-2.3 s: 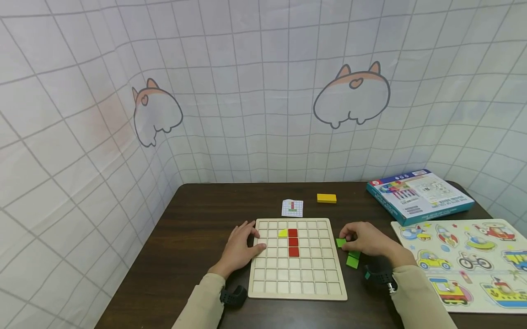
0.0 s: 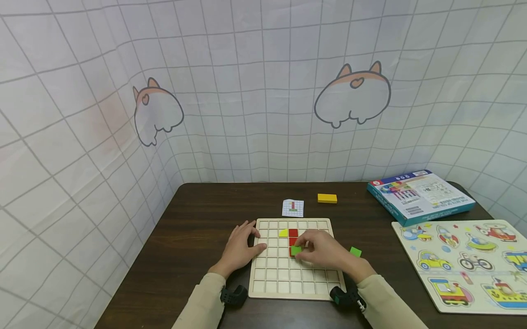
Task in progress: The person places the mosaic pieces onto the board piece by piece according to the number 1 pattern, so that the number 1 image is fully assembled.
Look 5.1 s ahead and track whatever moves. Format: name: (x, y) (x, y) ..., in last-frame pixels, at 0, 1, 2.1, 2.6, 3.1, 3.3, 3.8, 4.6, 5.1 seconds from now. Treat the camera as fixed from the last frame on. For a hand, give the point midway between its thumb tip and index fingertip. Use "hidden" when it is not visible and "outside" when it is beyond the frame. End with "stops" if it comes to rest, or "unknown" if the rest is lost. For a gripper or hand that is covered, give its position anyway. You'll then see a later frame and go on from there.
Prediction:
green square tile: (296, 250) (285, 261) stops
right hand: (293, 249) (283, 259) (281, 259) (287, 253) (306, 236) (317, 230) (335, 226) (352, 238) (350, 246)

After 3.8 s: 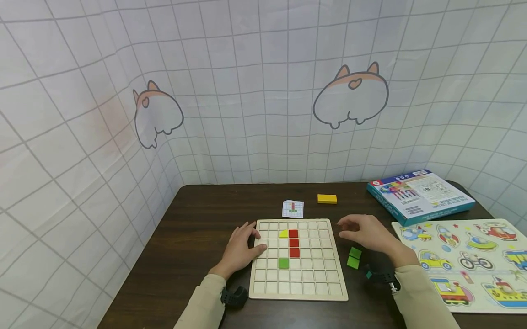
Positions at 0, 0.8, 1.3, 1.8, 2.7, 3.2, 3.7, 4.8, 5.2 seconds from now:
green square tile: (355, 253) (355, 253) (355, 253) (354, 248) (350, 240) (341, 235) (328, 238) (307, 251) (300, 258)
right hand: (335, 227) (352, 239) (350, 247) (349, 245) (345, 236) (335, 233) (322, 236) (304, 249) (298, 256)

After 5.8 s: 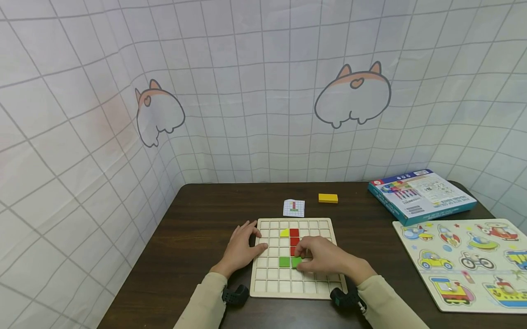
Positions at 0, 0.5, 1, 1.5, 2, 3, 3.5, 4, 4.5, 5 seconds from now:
green square tile: (354, 262) (354, 262) (354, 262) (354, 262) (354, 262) (354, 262) (354, 262) (354, 262) (353, 260) (348, 251)
right hand: (295, 260) (295, 259) (295, 258) (295, 258) (297, 257) (339, 242) (346, 249) (349, 253) (348, 257) (344, 249)

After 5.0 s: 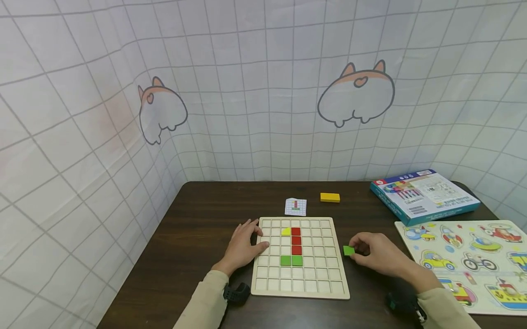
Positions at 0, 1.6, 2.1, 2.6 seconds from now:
green square tile: (349, 250) (316, 254) (311, 259) (309, 261)
right hand: (345, 249) (313, 251) (308, 256) (306, 258)

